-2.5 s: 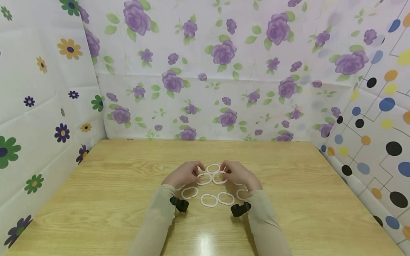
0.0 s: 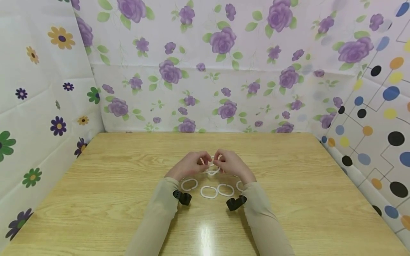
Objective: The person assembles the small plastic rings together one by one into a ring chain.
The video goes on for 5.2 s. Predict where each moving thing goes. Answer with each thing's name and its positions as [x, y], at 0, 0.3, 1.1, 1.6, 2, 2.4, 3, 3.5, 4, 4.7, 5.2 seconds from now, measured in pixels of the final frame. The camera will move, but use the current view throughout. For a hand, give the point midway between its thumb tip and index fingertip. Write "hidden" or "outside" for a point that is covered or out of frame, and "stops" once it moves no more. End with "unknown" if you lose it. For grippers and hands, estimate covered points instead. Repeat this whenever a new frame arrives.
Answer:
white plastic ring: [208, 166] [206, 173] [203, 167] [200, 167] [200, 167] [200, 168] [199, 167] [201, 166] [204, 168] [209, 170] [210, 166]
white plastic ring: [213, 169] [211, 162] [205, 156] [202, 156] [203, 157] [204, 158] [203, 158] [206, 156] [208, 159] stops
white plastic ring: hidden hidden hidden [215, 166] [217, 168] [216, 163] [222, 163] [213, 161] [213, 159] [213, 158] [215, 152]
left hand: [207, 163] [206, 161] [199, 158] [196, 157] [197, 158] [197, 159] [198, 160] [199, 160] [202, 162] stops
right hand: [211, 160] [211, 156] [209, 160] [214, 172] [215, 172] [214, 159] [214, 156] [211, 152] [211, 152] [210, 152] [215, 146]

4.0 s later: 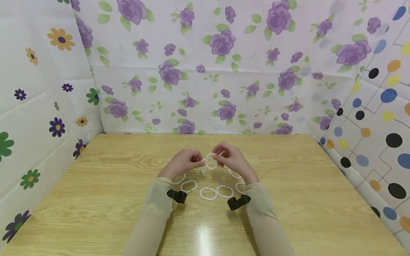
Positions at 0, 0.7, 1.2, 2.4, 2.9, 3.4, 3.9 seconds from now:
right hand: [210, 154] [210, 153] [214, 148] [213, 158] [230, 168] stops

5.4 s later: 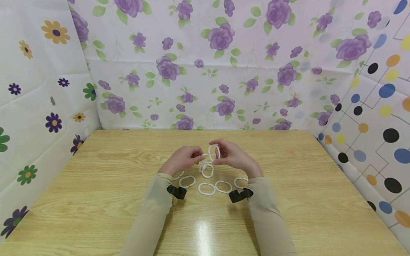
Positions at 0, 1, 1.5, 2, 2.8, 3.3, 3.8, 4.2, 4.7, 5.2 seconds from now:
white plastic ring: [208, 171] [209, 171] [214, 171] [209, 170] [206, 169] [206, 170] [217, 174] [215, 175] [192, 165] [194, 171]
white plastic ring: [205, 164] [207, 162] [209, 164] [207, 162] [204, 162] [204, 164] [221, 170] [213, 171] [197, 162] [195, 162]
white plastic ring: [208, 156] [208, 155] [208, 155] [205, 154] [202, 152] [210, 157] [220, 160] [210, 163] [200, 154] [196, 152]
white plastic ring: [214, 152] [214, 152] [213, 152] [215, 151] [216, 149] [218, 147] [219, 151] [207, 153] [202, 146] [197, 142]
left hand: [202, 158] [202, 157] [203, 156] [199, 153] [196, 153] [205, 161] [209, 158] [203, 157] [197, 147] [192, 144]
right hand: [209, 152] [207, 151] [206, 151] [209, 149] [216, 143] [217, 140] [211, 146] [203, 147] [206, 150] [193, 162]

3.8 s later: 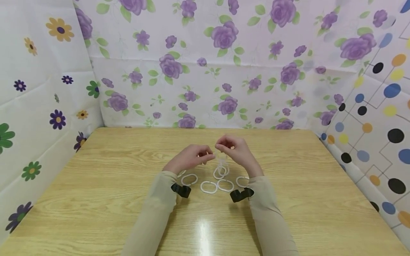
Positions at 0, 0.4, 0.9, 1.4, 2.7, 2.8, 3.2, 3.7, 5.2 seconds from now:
white plastic ring: [220, 173] [217, 174] [194, 164] [197, 169] [197, 169] [197, 168] [196, 168] [198, 170] [200, 172]
white plastic ring: [223, 169] [215, 170] [199, 161] [198, 161] [198, 161] [199, 162] [198, 162] [198, 164] [202, 166]
white plastic ring: [222, 159] [212, 161] [202, 153] [199, 151] [199, 151] [199, 152] [198, 152] [199, 153] [203, 158]
white plastic ring: [222, 150] [210, 151] [205, 144] [200, 141] [197, 142] [197, 142] [197, 142] [197, 143] [204, 148]
white plastic ring: [193, 155] [193, 155] [193, 155] [193, 155] [203, 161] [205, 166] [208, 165] [212, 158] [215, 147]
left hand: [211, 157] [205, 155] [199, 146] [195, 143] [192, 143] [192, 143] [192, 144] [193, 145] [198, 148]
right hand: [213, 145] [206, 146] [208, 149] [195, 161] [204, 166] [206, 168] [208, 167] [212, 153] [214, 141]

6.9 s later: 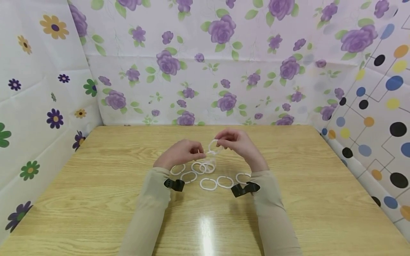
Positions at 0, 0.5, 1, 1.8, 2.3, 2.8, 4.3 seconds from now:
white plastic ring: [207, 168] [208, 169] [207, 169] [195, 165] [196, 164] [196, 165] [199, 168]
white plastic ring: [210, 165] [210, 166] [208, 165] [201, 157] [199, 160] [199, 162] [203, 165]
white plastic ring: [212, 156] [208, 160] [205, 155] [197, 152] [197, 153] [197, 155] [203, 158]
white plastic ring: [216, 146] [210, 150] [205, 144] [195, 134] [196, 136] [197, 138] [205, 141]
white plastic ring: [208, 184] [208, 184] [208, 184] [208, 184] [207, 179] [206, 160] [215, 139]
left hand: [202, 156] [205, 151] [198, 147] [190, 138] [191, 140] [192, 141] [199, 143]
right hand: [214, 139] [208, 145] [208, 144] [202, 183] [203, 181] [201, 162] [209, 146]

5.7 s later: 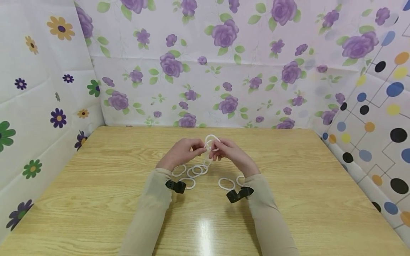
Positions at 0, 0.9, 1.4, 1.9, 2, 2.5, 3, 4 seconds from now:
white plastic ring: [200, 170] [200, 170] [199, 170] [199, 170] [199, 170] [192, 165] stops
white plastic ring: [209, 146] [209, 150] [212, 158] [207, 158] [206, 157] [199, 145] stops
white plastic ring: [213, 142] [214, 142] [214, 148] [208, 150] [207, 148] [201, 134] [196, 130] [199, 134]
white plastic ring: [187, 183] [187, 183] [187, 183] [187, 183] [187, 183] [187, 183] [187, 183] [207, 198]
left hand: [203, 150] [202, 151] [204, 145] [201, 150] [200, 149] [193, 136] stops
right hand: [211, 145] [213, 143] [211, 148] [209, 148] [209, 148] [203, 158] [191, 185] [200, 170]

